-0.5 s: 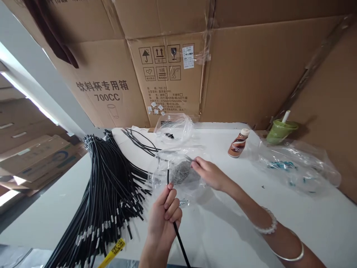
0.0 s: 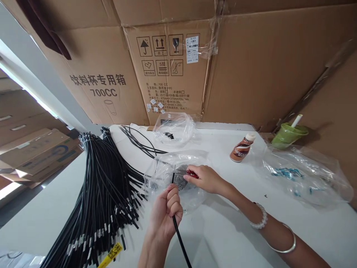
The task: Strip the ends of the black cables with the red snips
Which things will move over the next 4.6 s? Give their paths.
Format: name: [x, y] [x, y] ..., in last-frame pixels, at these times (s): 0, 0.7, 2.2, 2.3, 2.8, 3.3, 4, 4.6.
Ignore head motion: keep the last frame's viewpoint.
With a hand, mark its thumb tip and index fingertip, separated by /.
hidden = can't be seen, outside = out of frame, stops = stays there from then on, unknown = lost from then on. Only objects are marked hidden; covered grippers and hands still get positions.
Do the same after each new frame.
red snips: [191, 173] [185, 172] [191, 166] [192, 165] [189, 163] [184, 165] stops
single black cable: [175, 223] [174, 209] [177, 211] [181, 210] [177, 212] [177, 214] [170, 224] [166, 222]
left hand: [173, 188]/[165, 193] [177, 182]/[166, 183] [173, 178]/[176, 177] [175, 178]/[181, 175] [176, 175]/[178, 175] [172, 176]/[178, 175] [170, 179]/[174, 186] [169, 177]/[171, 185]
right hand: [184, 178]/[190, 180] [180, 175]/[191, 177] [186, 169]/[194, 171] [187, 169]/[195, 170] [184, 167]/[192, 169] [178, 169]/[189, 171] unknown

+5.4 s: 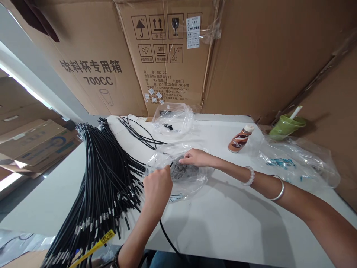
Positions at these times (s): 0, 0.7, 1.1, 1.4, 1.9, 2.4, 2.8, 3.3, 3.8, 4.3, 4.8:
red snips: [183, 158] [179, 159] [180, 158] [184, 157] [181, 158] [180, 159] [180, 157] [203, 156] [227, 181] [208, 164] [192, 157]
single black cable: [160, 217] [155, 219] [150, 215] [146, 216] [143, 216] [142, 217] [143, 217] [149, 210] [159, 210] [172, 207] [173, 205]
left hand: [166, 171]/[168, 175] [167, 177]/[164, 173] [166, 174]/[162, 169] [155, 172]/[166, 166] [154, 173]/[165, 169] [157, 171]/[167, 169] [157, 171]/[168, 169] [163, 173]/[165, 170] [166, 168]/[177, 172] [174, 170]/[181, 173] [177, 170]/[183, 171]
right hand: [178, 162]/[188, 165] [176, 165]/[183, 168] [178, 162]/[182, 163] [181, 161]/[189, 164] [176, 163]/[188, 165] [177, 166]/[185, 168] [178, 163]/[184, 163] [194, 160]/[208, 165] [217, 183]/[229, 192] [202, 167]/[207, 170] [185, 164]/[184, 161]

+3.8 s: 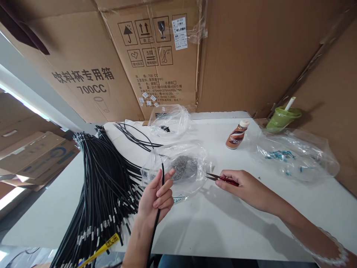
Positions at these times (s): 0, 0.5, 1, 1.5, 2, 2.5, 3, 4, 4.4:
red snips: [224, 179] [205, 163] [190, 158] [187, 159] [185, 157] [186, 159] [182, 160] [183, 160] [183, 163]
single black cable: [158, 214] [171, 210] [172, 208] [172, 209] [168, 204] [170, 215] [167, 219] [165, 229] [168, 230]
left hand: [163, 171]/[174, 174] [172, 172]/[178, 175] [175, 172]/[180, 173] [176, 172]/[180, 174] [175, 170]/[175, 171] [176, 174]/[179, 182] [176, 173]/[177, 183] [172, 177]/[171, 187] [177, 181]/[172, 181]
right hand: [214, 182]/[228, 190] [198, 167]/[204, 169] [182, 165]/[182, 162] [182, 165]/[185, 168] [179, 162]/[186, 165] [180, 164]/[186, 168] [176, 165]/[186, 169] [179, 165]/[190, 169] [178, 167]/[190, 168]

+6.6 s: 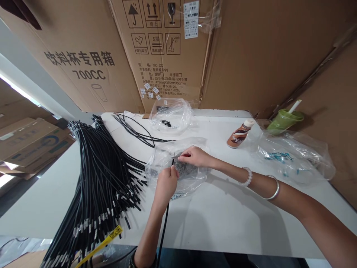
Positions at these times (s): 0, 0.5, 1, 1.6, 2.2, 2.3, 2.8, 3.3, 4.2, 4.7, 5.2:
left hand: [180, 167]/[178, 167] [179, 166]/[178, 169] [179, 166]/[179, 168] [174, 164]/[176, 165] [171, 163]/[177, 170] [171, 162]/[176, 171] [169, 164]/[167, 176] [173, 163]/[178, 168] [175, 164]/[178, 165] stops

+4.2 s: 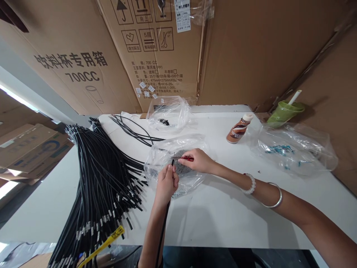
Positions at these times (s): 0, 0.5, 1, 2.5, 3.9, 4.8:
red snips: [186, 158] [185, 158] [186, 158] [189, 157] [203, 179] [203, 183]
single black cable: [168, 207] [167, 207] [169, 208] [165, 205] [168, 214] [168, 217]
left hand: [174, 163]/[177, 163] [173, 163]/[176, 162] [175, 163]/[178, 162] [173, 166]/[172, 172] [170, 187]/[176, 210] [169, 189]/[176, 214]
right hand: [179, 161]/[189, 166] [179, 160]/[187, 165] [180, 161]/[190, 165] [180, 161]/[189, 166] [195, 185]/[196, 181] [194, 190]/[197, 183]

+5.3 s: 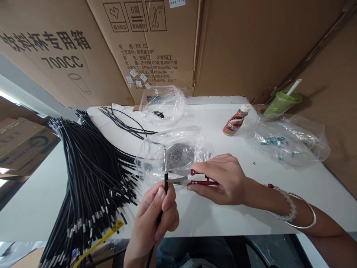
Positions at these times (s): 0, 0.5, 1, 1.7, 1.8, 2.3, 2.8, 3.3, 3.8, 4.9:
red snips: [197, 179] [197, 178] [199, 182] [199, 181] [199, 181] [200, 175] [203, 174] [201, 174] [205, 174] [211, 180]
single black cable: [160, 217] [160, 217] [160, 219] [160, 219] [160, 219] [162, 211] [164, 209] [163, 211] [163, 215] [151, 219]
left hand: [161, 185]/[170, 212] [163, 184]/[170, 211] [164, 186]/[170, 215] [165, 187]/[169, 217] [165, 186]/[169, 216] [170, 183]/[176, 207] [165, 181]/[174, 205] [165, 182]/[172, 206] [168, 185]/[173, 211] [163, 191]/[155, 217]
right hand: [187, 187]/[193, 178] [187, 186]/[194, 173] [190, 190]/[195, 177] [188, 190]/[195, 177] [189, 191]/[195, 177] [189, 185]/[193, 175] [193, 182]/[198, 175] [192, 181]/[195, 175] [197, 182]/[201, 172] [207, 193]/[211, 176]

